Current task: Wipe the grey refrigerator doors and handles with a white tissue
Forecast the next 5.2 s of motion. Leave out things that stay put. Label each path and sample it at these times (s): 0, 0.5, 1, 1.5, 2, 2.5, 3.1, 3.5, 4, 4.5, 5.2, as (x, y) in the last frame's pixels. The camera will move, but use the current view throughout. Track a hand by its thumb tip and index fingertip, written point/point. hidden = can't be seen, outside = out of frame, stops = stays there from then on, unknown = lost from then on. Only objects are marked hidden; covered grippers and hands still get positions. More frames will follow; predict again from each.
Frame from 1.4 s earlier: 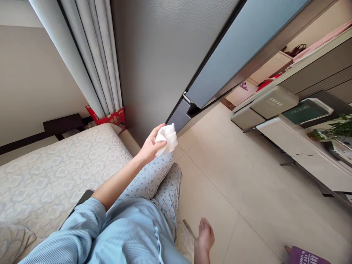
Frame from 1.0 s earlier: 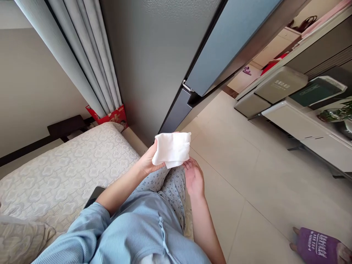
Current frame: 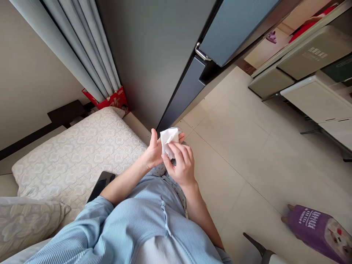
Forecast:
white tissue: (169, 141) (170, 146) (193, 123) (196, 73) (187, 90) (187, 72) (177, 98) (168, 115) (162, 128) (155, 137) (197, 91)
left hand: (154, 125)/(182, 131) (150, 137)/(172, 138) (87, 131)/(89, 135) stops
right hand: (165, 154)/(168, 143) (170, 149)/(173, 142) (197, 131)/(194, 125) (201, 85)/(195, 74) (185, 96)/(182, 89) (191, 84)/(186, 69) (179, 106)/(174, 97) (168, 119)/(166, 114) (164, 130)/(162, 132) (157, 134)/(153, 132) (195, 103)/(194, 93)

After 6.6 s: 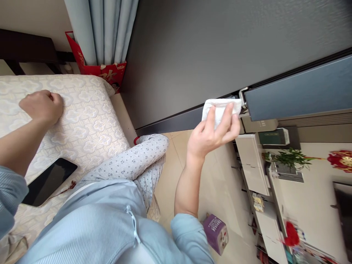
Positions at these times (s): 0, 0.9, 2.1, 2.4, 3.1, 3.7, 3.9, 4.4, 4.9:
white tissue: (221, 111) (220, 107) (203, 111) (200, 114) (212, 111) (176, 120) (183, 117) (193, 115) (179, 123)
left hand: (53, 87)/(46, 104) (53, 96)/(54, 101) (53, 96)/(54, 101) (53, 96)/(54, 101) (54, 89)/(48, 107) (53, 96)/(54, 100) (55, 94)/(54, 102) (55, 94)/(54, 102) (53, 96)/(54, 100)
right hand: (214, 121)/(209, 108) (210, 117)/(207, 102) (201, 119)/(196, 109) (196, 121)/(193, 110) (208, 121)/(208, 106) (174, 125)/(172, 117) (182, 124)/(180, 115) (188, 126)/(188, 114) (178, 131)/(177, 122)

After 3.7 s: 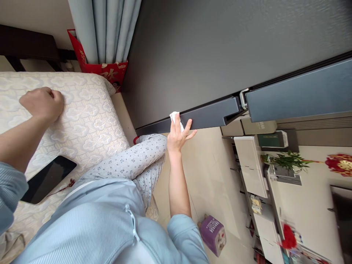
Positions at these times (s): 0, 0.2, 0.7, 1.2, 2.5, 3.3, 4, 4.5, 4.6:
white tissue: (176, 120) (184, 117) (194, 115) (179, 123) (201, 118) (188, 121) (182, 121) (190, 120) (202, 117)
right hand: (174, 125)/(172, 117) (182, 124)/(181, 116) (188, 126)/(189, 115) (178, 131)/(178, 122) (196, 130)/(197, 118) (186, 130)/(185, 122) (181, 128)/(178, 121) (191, 130)/(187, 121) (203, 128)/(198, 116)

